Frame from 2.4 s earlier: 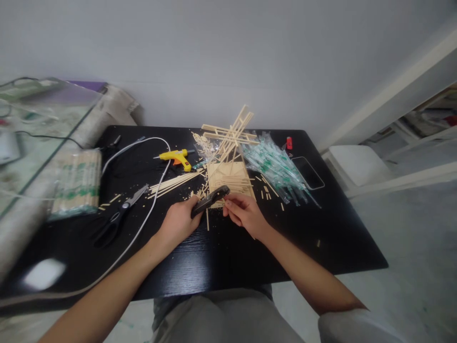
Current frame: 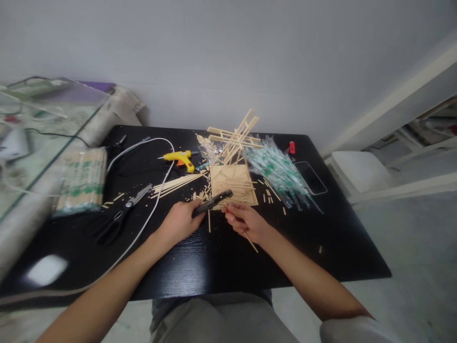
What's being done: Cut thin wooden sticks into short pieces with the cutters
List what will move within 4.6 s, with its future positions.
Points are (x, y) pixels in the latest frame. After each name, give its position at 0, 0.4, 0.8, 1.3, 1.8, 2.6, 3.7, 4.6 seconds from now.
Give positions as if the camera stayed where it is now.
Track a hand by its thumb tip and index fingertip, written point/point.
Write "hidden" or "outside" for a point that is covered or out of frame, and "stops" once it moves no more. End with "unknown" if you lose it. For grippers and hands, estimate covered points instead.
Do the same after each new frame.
black hand cutters: (212, 203) (202, 190) (207, 194) (213, 198) (213, 199) (213, 199) (213, 199) (196, 193)
left hand: (202, 211)/(199, 217) (207, 206)/(195, 215) (205, 204)/(202, 209) (199, 208)/(200, 201) (197, 210)/(196, 207) (197, 208)/(196, 205) (197, 209)/(198, 204) (206, 198)/(208, 210)
right hand: (227, 206)/(223, 212) (228, 204)/(222, 210) (227, 203)/(219, 201) (228, 202)/(224, 201) (227, 203)/(224, 202) (227, 203)/(224, 201) (228, 203)/(226, 204) (227, 205)/(220, 196)

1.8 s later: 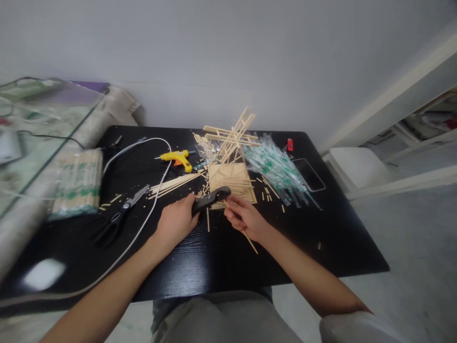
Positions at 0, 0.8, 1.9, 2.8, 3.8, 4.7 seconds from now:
black hand cutters: (211, 198) (212, 198) (212, 198) (194, 193) (162, 175) (175, 177)
long thin wooden stick: (241, 227) (241, 227) (242, 228) (241, 228) (184, 196) (192, 198)
short thin wooden stick: (208, 221) (208, 221) (208, 221) (208, 221) (208, 221) (214, 212)
left hand: (195, 209)/(194, 206) (196, 208)/(195, 205) (196, 209)/(196, 203) (204, 197)/(207, 210) (190, 190)/(187, 197) (198, 193)/(192, 200)
right hand: (225, 202)/(223, 202) (225, 202)/(222, 200) (226, 202)/(224, 203) (225, 204)/(218, 195) (207, 230)/(202, 214) (220, 214)/(211, 214)

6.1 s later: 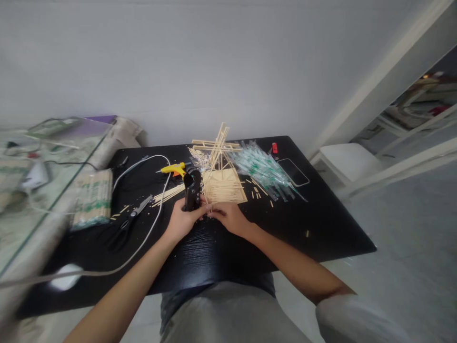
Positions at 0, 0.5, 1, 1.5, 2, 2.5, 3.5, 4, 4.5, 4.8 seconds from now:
black hand cutters: (191, 191) (192, 192) (193, 193) (194, 194) (186, 195) (187, 210) (198, 214) (192, 211) (189, 206) (194, 206)
left hand: (212, 206)/(207, 203) (212, 208)/(209, 207) (212, 207)/(208, 206) (212, 211)/(207, 207) (202, 208)/(197, 202) (178, 220)/(180, 208) (178, 223)/(183, 216) (181, 218)/(180, 210) (192, 209)/(185, 213) (194, 209)/(187, 218)
right hand: (208, 214)/(205, 215) (208, 216)/(204, 217) (209, 217)/(207, 216) (209, 217)/(208, 201) (208, 218)/(208, 202) (208, 218)/(208, 202) (208, 218)/(208, 203) (210, 217)/(210, 207) (211, 219)/(213, 215) (215, 223)/(207, 212)

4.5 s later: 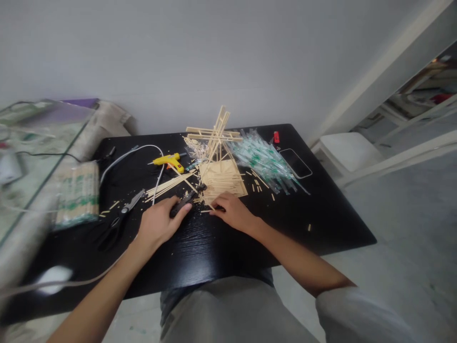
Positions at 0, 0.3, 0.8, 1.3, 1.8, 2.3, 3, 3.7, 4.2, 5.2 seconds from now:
black hand cutters: (186, 200) (190, 201) (195, 202) (198, 204) (197, 213) (198, 213) (192, 206) (167, 187) (163, 186) (190, 200)
long thin wooden stick: (198, 191) (202, 194) (199, 189) (200, 190) (196, 198) (208, 213) (213, 213) (200, 225) (200, 223) (210, 201)
left hand: (189, 204)/(181, 207) (191, 204)/(183, 213) (195, 204)/(189, 213) (194, 209)/(192, 210) (193, 219)/(195, 218) (195, 216)/(192, 220) (190, 208)/(180, 219) (186, 198)/(186, 203) (182, 197)/(186, 200) (203, 215)/(199, 217)
right hand: (209, 214)/(211, 209) (213, 218)/(204, 207) (208, 206)/(207, 209) (208, 207)/(214, 218) (210, 221)/(213, 230) (210, 226)/(203, 201) (211, 220)/(208, 200) (201, 245)/(194, 225) (202, 230)/(202, 221) (213, 198)/(214, 200)

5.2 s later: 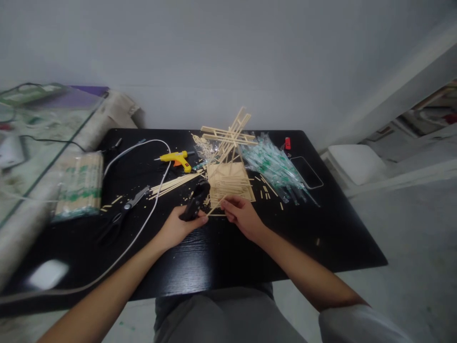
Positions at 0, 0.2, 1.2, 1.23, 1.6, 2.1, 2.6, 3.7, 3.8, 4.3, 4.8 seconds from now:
black hand cutters: (196, 201) (207, 211) stops
long thin wooden stick: (218, 205) (216, 218) (226, 222) stops
left hand: (209, 218)/(204, 220) (214, 225)/(211, 226) (193, 215)/(197, 203) (193, 215)/(197, 204) (193, 216)/(197, 207) (195, 215)/(197, 205) (193, 216)/(196, 209) (193, 215)/(197, 205) stops
right hand: (221, 202)/(221, 203) (220, 203)/(220, 207) (217, 207)/(219, 219) stops

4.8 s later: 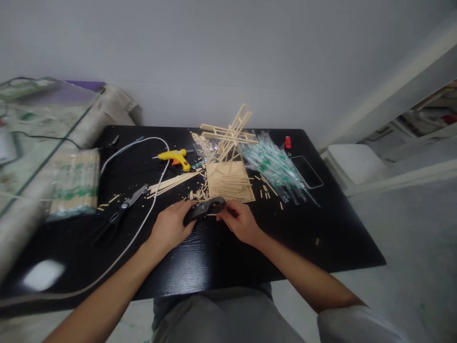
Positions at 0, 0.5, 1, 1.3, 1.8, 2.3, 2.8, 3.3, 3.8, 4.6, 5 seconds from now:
black hand cutters: (204, 209) (203, 209) (203, 209) (203, 209) (204, 208) (204, 208) (204, 212) (204, 212) (204, 211) (201, 207) (195, 205)
long thin wooden stick: (226, 222) (226, 221) (226, 223) (225, 223) (226, 223) (226, 224) (227, 224) (227, 224) (226, 222) (227, 225) (214, 222)
left hand: (192, 216)/(197, 205) (192, 217)/(196, 206) (192, 217)/(195, 211) (191, 217)/(195, 210) (191, 217)/(195, 206) (191, 218)/(194, 211) (192, 219)/(197, 209) (193, 219)/(199, 212) (193, 218)/(198, 210) (194, 215)/(198, 204) (204, 215)/(203, 222)
right hand: (216, 209)/(219, 220) (216, 209)/(219, 220) (215, 209)/(217, 219) (215, 208)/(218, 220) (216, 209)/(220, 222) (215, 209)/(219, 221) (216, 211)/(223, 224) (216, 212)/(222, 224) (215, 211)/(220, 224) (215, 213)/(215, 217) (220, 203)/(225, 202)

